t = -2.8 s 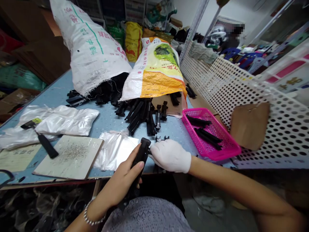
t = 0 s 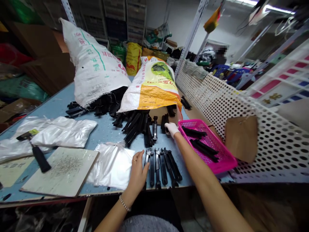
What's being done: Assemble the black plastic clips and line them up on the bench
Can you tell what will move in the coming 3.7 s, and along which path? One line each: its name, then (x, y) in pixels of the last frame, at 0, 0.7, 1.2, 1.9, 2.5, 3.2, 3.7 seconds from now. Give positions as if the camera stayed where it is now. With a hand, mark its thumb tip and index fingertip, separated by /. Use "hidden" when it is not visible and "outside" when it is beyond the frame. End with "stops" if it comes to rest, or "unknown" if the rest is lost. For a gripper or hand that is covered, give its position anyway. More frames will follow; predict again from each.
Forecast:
black plastic clip: hidden (139, 177) (133, 168) (139, 170) stops
black plastic clip: (155, 128) (155, 128) (155, 128) (160, 134) (144, 166) (134, 172) outside
left hand: (147, 162)/(145, 151) (145, 171)/(149, 161) (133, 162)/(130, 151) (141, 163)/(139, 152) (148, 166)/(148, 157) (136, 162)/(140, 161) (124, 212)/outside

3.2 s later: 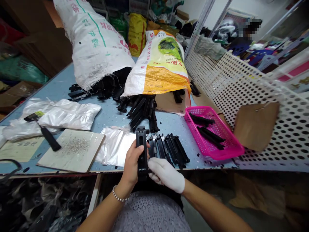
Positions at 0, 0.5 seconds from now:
black plastic clip: (142, 155) (125, 211)
left hand: (143, 145)/(148, 145) (133, 188)/(150, 216)
right hand: (146, 162)/(152, 171) (146, 204)/(137, 188)

